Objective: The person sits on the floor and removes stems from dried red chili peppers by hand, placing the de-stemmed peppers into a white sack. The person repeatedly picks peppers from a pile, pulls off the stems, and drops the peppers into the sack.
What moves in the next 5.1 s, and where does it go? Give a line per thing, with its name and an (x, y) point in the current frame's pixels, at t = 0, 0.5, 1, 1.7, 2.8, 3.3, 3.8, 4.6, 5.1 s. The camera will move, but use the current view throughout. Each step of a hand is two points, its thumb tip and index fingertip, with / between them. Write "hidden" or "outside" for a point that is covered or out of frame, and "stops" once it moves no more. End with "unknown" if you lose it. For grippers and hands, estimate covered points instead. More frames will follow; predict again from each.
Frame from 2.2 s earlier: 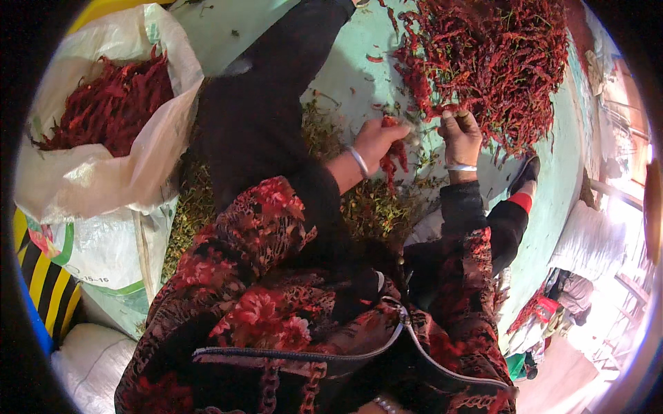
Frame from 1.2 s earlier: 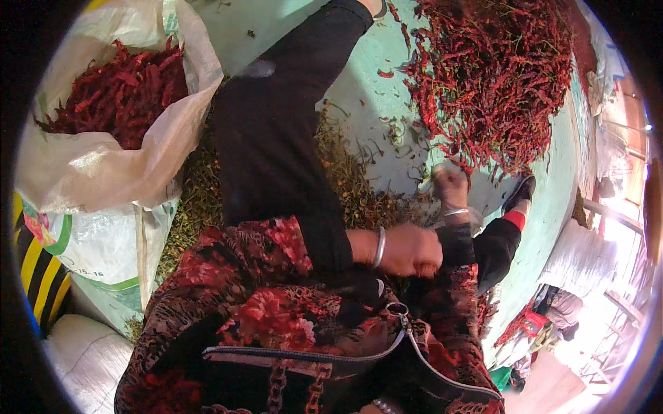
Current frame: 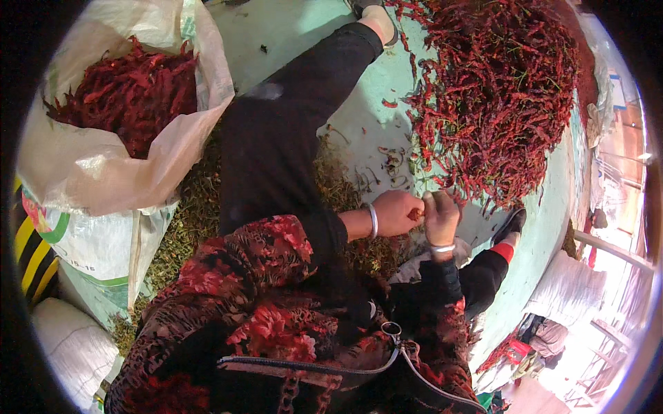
bunch of dried red chili peppers: (414, 214) (416, 188) (402, 181) (401, 183) (405, 198) (422, 228) (400, 190) (413, 199) (412, 206)
left hand: (419, 218)/(416, 211) (430, 204)/(427, 199) (413, 171)/(413, 168) (411, 167)/(413, 171) (424, 198)/(423, 194) (434, 245)/(431, 237) (417, 191)/(413, 187) (418, 208)/(417, 207) (419, 225)/(418, 210)
right hand: (428, 192)/(431, 197) (429, 112)/(438, 111) (438, 158)/(440, 145) (416, 211)/(415, 211) (448, 215)/(446, 213) (413, 229)/(414, 224) (435, 166)/(435, 168) (431, 201)/(428, 199) (408, 215)/(413, 213)

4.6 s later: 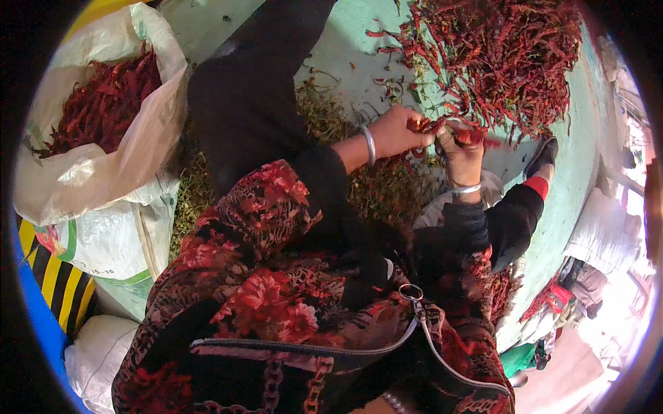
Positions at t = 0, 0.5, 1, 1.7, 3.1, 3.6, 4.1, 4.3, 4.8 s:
bunch of dried red chili peppers: (423, 128) (421, 136) (437, 160) (405, 97) (394, 103) (377, 86) (453, 71) hidden hidden
left hand: (430, 138)/(429, 137) (432, 157)/(429, 140) (439, 162)/(439, 156) (414, 100)/(414, 95) (410, 98)/(410, 96) (392, 83)/(391, 82) (448, 90)/(435, 83) unknown
right hand: (442, 127)/(439, 126) (424, 149)/(429, 147) (430, 159)/(427, 156) (430, 104)/(430, 98) (416, 90)/(413, 79) (394, 68)/(395, 60) (459, 114)/(456, 101) (443, 107)/(439, 99) (429, 105)/(429, 102)

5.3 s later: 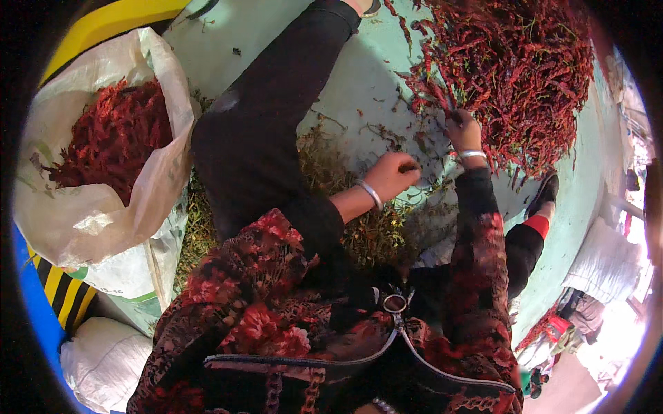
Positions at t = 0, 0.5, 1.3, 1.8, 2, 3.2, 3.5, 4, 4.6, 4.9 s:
bunch of dried red chili peppers: hidden (418, 170) (411, 127) (417, 142) (451, 224) (394, 133) (393, 136) (388, 124) (394, 133) (404, 130)
left hand: (417, 174)/(413, 172) (430, 176)/(422, 171) (411, 144)/(413, 141) (428, 161)/(422, 156) (449, 215)/(453, 212) (410, 138)/(411, 142) (401, 136)/(402, 137) (403, 124)/(400, 130) (404, 140)/(405, 140) (421, 142)/(417, 143)
right hand: (448, 120)/(453, 112) (422, 185)/(421, 179) (443, 108)/(447, 101) (423, 178)/(423, 174) (431, 186)/(430, 181) (426, 115)/(429, 106) (412, 149)/(412, 143) (415, 137)/(416, 128) (432, 101)/(436, 103) (429, 158)/(432, 150)

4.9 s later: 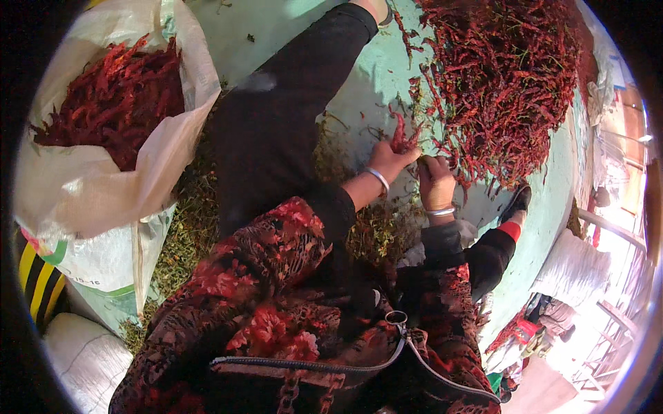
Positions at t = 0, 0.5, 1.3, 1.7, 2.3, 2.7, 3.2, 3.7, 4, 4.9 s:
bunch of dried red chili peppers: (402, 138) (402, 139) (408, 146) (429, 195) (394, 139) (408, 134) (419, 164) (427, 233) (413, 169) (411, 180)
dried red chili pepper: hidden hidden hidden hidden (439, 115) (431, 149) (417, 190) hidden hidden hidden
left hand: (417, 149)/(412, 150) (419, 160)/(417, 161) (422, 158)/(419, 149) (433, 191)/(433, 184) (409, 148)/(405, 151) (415, 148)/(415, 147) (425, 182)/(426, 181) (425, 244)/(427, 240) (419, 196)/(409, 191) (426, 201)/(422, 186)
right hand: (421, 165)/(424, 158) (430, 133)/(435, 134) (417, 175)/(419, 165) (422, 163)/(425, 159) (433, 123)/(429, 129) (423, 167)/(419, 169) (447, 178)/(439, 178) (429, 196)/(431, 198) (414, 151)/(420, 152) (410, 143)/(417, 137)

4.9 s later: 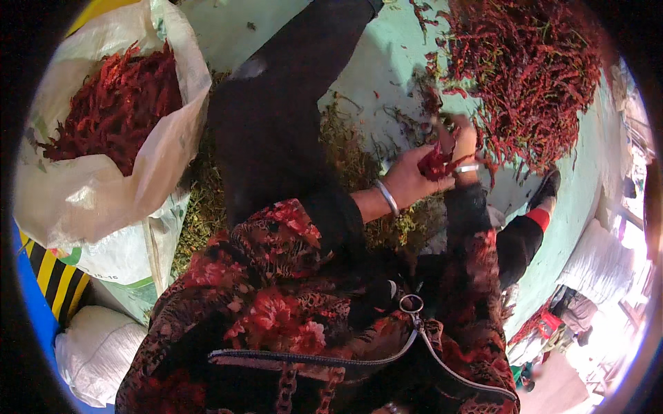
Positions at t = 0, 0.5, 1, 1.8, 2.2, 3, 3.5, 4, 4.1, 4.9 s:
bunch of dried red chili peppers: (437, 164) (427, 134) (452, 192) (437, 133) (424, 118) (459, 252) (431, 139) (453, 258) (443, 189) (429, 180)
left hand: (453, 187)/(450, 170) (441, 149)/(437, 143) (445, 224)/(451, 217) (449, 156)/(448, 146) (448, 134)/(450, 125) (465, 242)/(469, 234) (446, 164)/(443, 154) (458, 252)/(461, 242) (457, 214)/(451, 199) (434, 203)/(433, 196)
right hand: (439, 123)/(446, 116) (482, 117)/(484, 110) (456, 169)/(454, 174) (449, 159)/(453, 149) (462, 162)/(455, 156) (445, 194)/(449, 191) (461, 153)/(463, 151) (449, 197)/(450, 190) (463, 170)/(468, 157) (450, 201)/(450, 194)

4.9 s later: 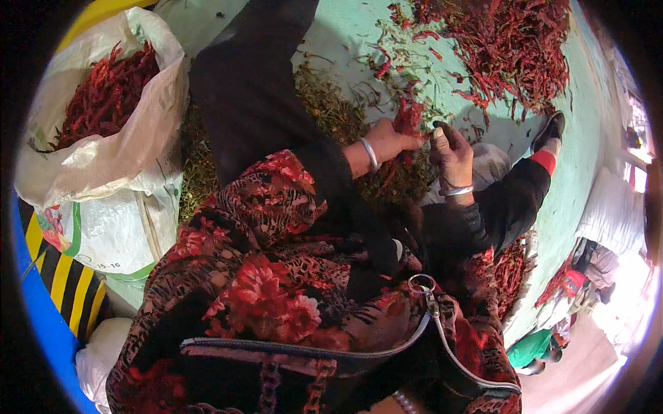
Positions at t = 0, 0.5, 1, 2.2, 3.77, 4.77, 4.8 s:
bunch of dried red chili peppers: (408, 120) (420, 124) (412, 99) (427, 122) (406, 95) (401, 83) (401, 85)
left hand: (419, 141)/(417, 136) (436, 150)/(436, 136) (420, 116)/(419, 109) (419, 130)/(425, 118) (429, 111)/(430, 106) (417, 102)/(414, 97) (418, 101)/(415, 96)
right hand: (434, 134)/(434, 129) (400, 101)/(399, 90) (433, 101)/(437, 101) (431, 137)/(430, 127) (429, 129)/(435, 131) (468, 85)/(475, 76) (466, 85)/(474, 79)

